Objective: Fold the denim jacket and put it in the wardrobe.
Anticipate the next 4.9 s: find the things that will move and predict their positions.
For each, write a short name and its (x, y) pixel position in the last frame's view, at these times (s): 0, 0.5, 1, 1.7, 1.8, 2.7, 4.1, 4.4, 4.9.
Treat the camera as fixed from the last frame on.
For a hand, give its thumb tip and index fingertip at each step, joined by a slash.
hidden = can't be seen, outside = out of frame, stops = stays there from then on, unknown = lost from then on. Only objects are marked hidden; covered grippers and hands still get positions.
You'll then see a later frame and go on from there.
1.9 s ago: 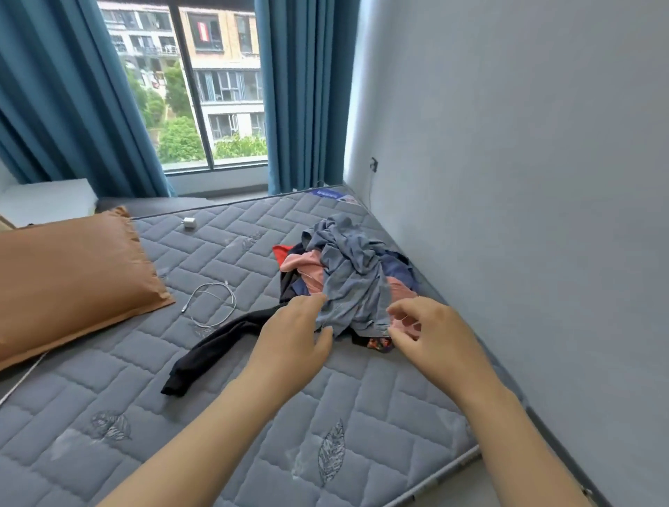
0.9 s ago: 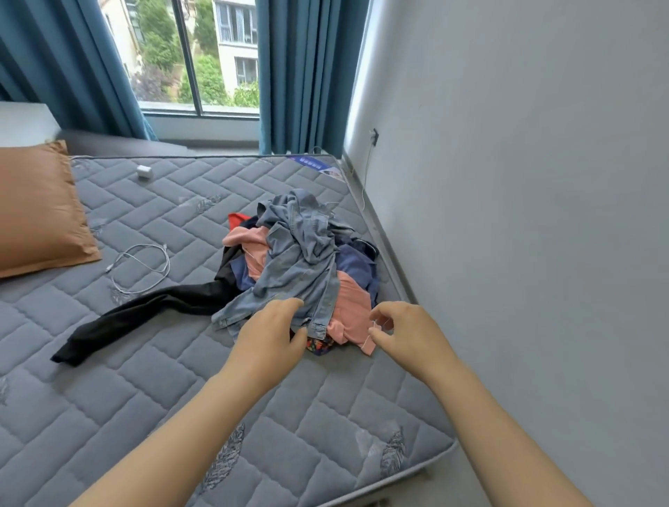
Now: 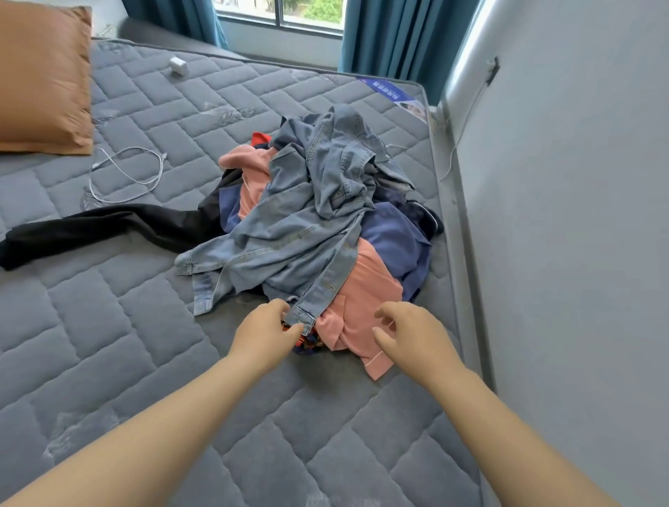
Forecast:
light blue denim jacket: (308, 214) (309, 213) (307, 234) (309, 266) (317, 267) (290, 305) (277, 278) (275, 281) (223, 260)
left hand: (301, 320)/(288, 305) (322, 297)/(307, 289) (287, 343)/(282, 344) (301, 312)/(289, 305) (337, 297)/(315, 287) (223, 408)/(238, 392) (233, 286)/(235, 301) (223, 295)/(218, 315) (149, 216)/(144, 239)
right hand: (375, 324)/(372, 309) (361, 323)/(359, 310) (340, 270)/(344, 276) (344, 376)/(359, 379) (348, 394)/(361, 399) (343, 349)/(348, 334) (346, 262)/(339, 224) (348, 260)/(348, 253) (434, 164)/(431, 176)

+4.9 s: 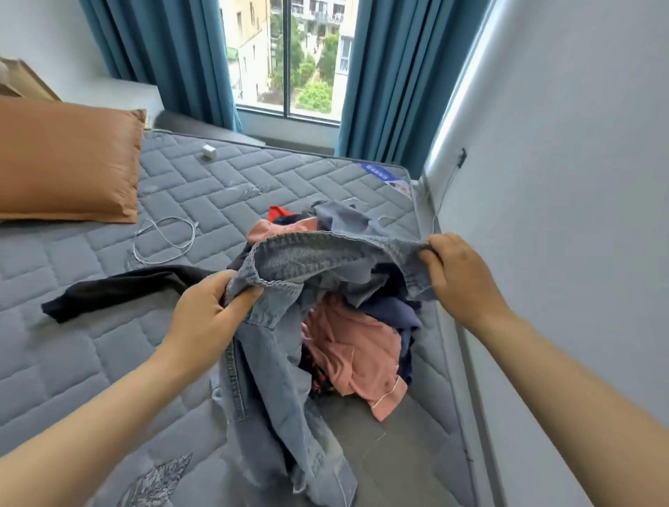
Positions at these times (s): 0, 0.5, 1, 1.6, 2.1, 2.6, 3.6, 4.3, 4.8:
light blue denim jacket: (293, 308) hidden hidden outside (233, 443) (254, 441) (234, 423) (141, 413) (208, 407)

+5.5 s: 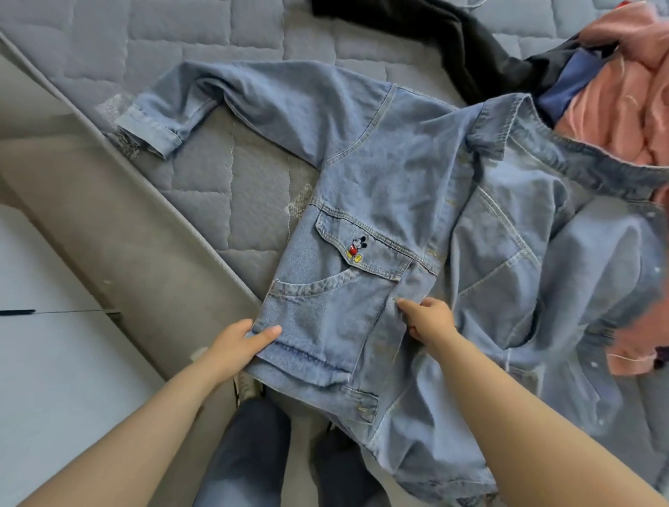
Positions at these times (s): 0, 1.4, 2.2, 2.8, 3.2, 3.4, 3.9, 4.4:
light blue denim jacket: (450, 261) (431, 266) (420, 265) (426, 281) (426, 281) (428, 272) (418, 252) (409, 254)
left hand: (282, 326)/(272, 340) (225, 321)/(214, 315) (193, 283)/(179, 280) (253, 192)/(253, 184) (369, 106)/(369, 90) (390, 104)/(396, 75) (388, 53)/(379, 58) (415, 82)/(416, 71)
right hand: (398, 298)/(416, 311) (337, 371)/(345, 393) (323, 330)/(332, 350) (413, 206)/(413, 221) (472, 127)/(466, 120) (468, 130)/(471, 117) (468, 76)/(476, 82) (503, 93)/(511, 109)

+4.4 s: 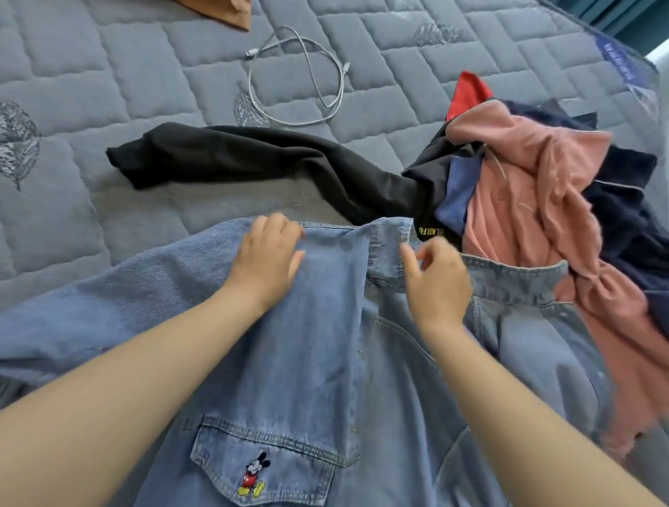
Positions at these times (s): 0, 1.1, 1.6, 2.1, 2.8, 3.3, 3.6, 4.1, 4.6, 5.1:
light blue denim jacket: (366, 397) (358, 428) (358, 428) (415, 454) (433, 501) outside (356, 488) outside (397, 499) (485, 493)
left hand: (302, 250)/(297, 233) (401, 379)/(389, 339) (599, 429)/(579, 398) (630, 391)/(560, 388) (547, 400)/(526, 386) (461, 448)/(479, 446) (385, 428)/(368, 419) (488, 433)/(480, 413) (486, 378)/(484, 364) (568, 340)/(559, 328)
right hand: (405, 243)/(420, 258) (510, 366)/(504, 350) (635, 463)/(636, 441) outside outside outside outside outside outside outside

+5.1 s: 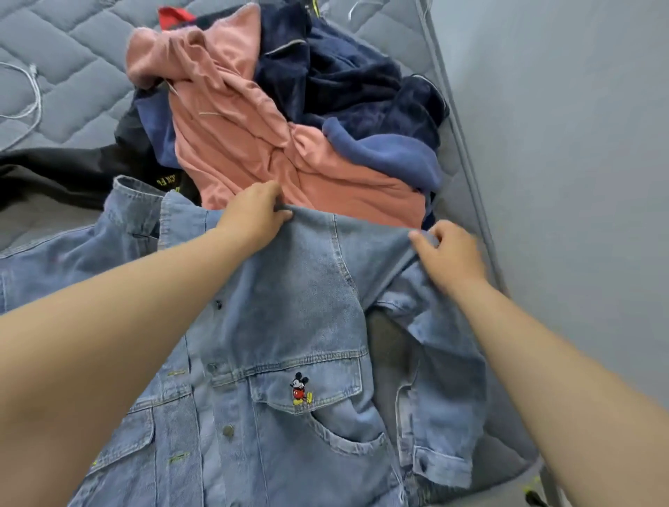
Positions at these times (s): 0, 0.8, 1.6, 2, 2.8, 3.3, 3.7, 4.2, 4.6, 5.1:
light blue denim jacket: (225, 366) (213, 372) (185, 393) (187, 407) (192, 404) (178, 420) (186, 377) (199, 348) (198, 351) (217, 383)
left hand: (287, 208)/(276, 202) (200, 344)/(174, 349) (214, 468)/(200, 491) (222, 490)/outside outside (171, 327)/(149, 314) (188, 245)/(166, 252) (193, 197)/(187, 191) (266, 216)/(268, 194) (335, 308)/(333, 285)
right hand: (412, 230)/(427, 245) (355, 350)/(359, 354) (345, 484)/(372, 494) (346, 479)/(367, 500) (381, 461)/(397, 438) (282, 316)/(284, 295) (261, 242)/(271, 232) (279, 223)/(299, 226) (336, 238)/(375, 255) (388, 363)/(414, 364)

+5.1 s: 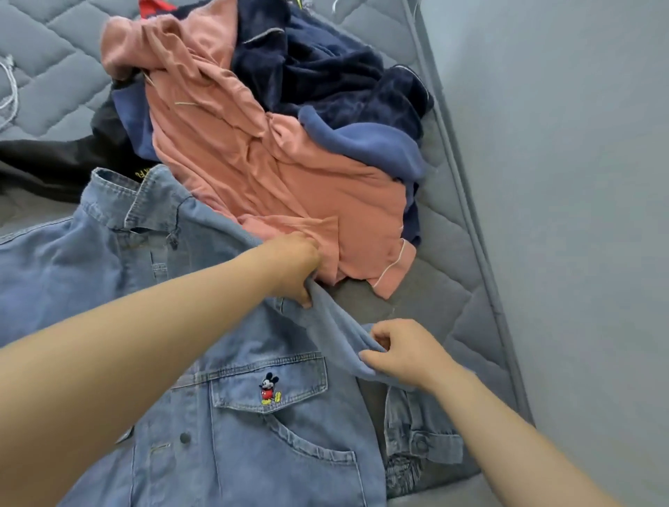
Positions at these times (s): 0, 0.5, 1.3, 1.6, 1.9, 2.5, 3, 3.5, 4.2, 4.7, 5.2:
light blue denim jacket: (193, 376) (206, 368) (261, 333) (301, 322) (332, 312) (302, 336) (58, 431) (66, 405) (68, 381) outside outside
left hand: (314, 300)/(312, 276) (294, 226)/(286, 212) (359, 211)/(357, 207) (405, 231)/(393, 208) (408, 195)/(405, 197) (377, 205)/(373, 206) (129, 276)/(137, 286) outside outside outside outside
right hand: (367, 354)/(392, 355) (441, 216)/(448, 202) (492, 274)/(494, 291) (574, 198)/(577, 203) (557, 230)/(592, 234) (552, 220)/(587, 232) (282, 229)/(303, 238) (83, 253)/(75, 261) (45, 312)/(48, 303) outside outside

